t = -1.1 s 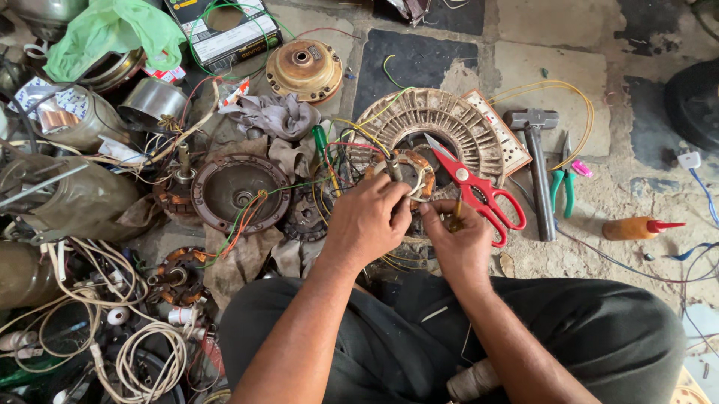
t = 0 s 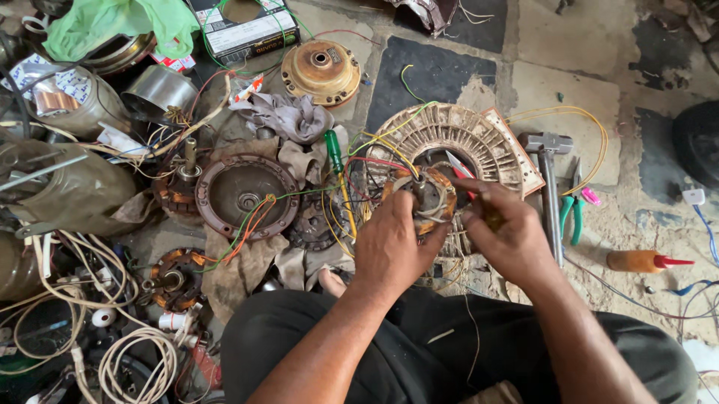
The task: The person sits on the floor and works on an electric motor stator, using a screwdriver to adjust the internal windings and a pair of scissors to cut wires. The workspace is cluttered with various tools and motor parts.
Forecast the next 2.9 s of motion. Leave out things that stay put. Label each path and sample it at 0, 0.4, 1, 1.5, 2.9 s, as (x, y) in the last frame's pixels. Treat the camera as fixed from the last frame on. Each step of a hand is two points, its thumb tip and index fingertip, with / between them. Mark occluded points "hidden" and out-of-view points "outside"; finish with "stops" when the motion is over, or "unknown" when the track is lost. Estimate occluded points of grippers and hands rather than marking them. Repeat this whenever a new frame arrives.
motor stator with copper windings: (420, 200) (422, 201) (427, 201) (426, 204) (439, 218)
small yellow screwdriver: (490, 214) (475, 211) (479, 220) (482, 228) (458, 291)
spool of beige thread: (493, 395) (493, 395) (493, 395) (493, 395) outside
left hand: (446, 227)/(412, 204) (448, 236)/(423, 207) (455, 245)/(426, 215) (444, 234)/(443, 220) (439, 268)/(415, 267)
right hand: (469, 215)/(462, 184) (462, 215)/(456, 202) (439, 221)/(451, 206) (450, 222)/(451, 226) (438, 269)/(417, 258)

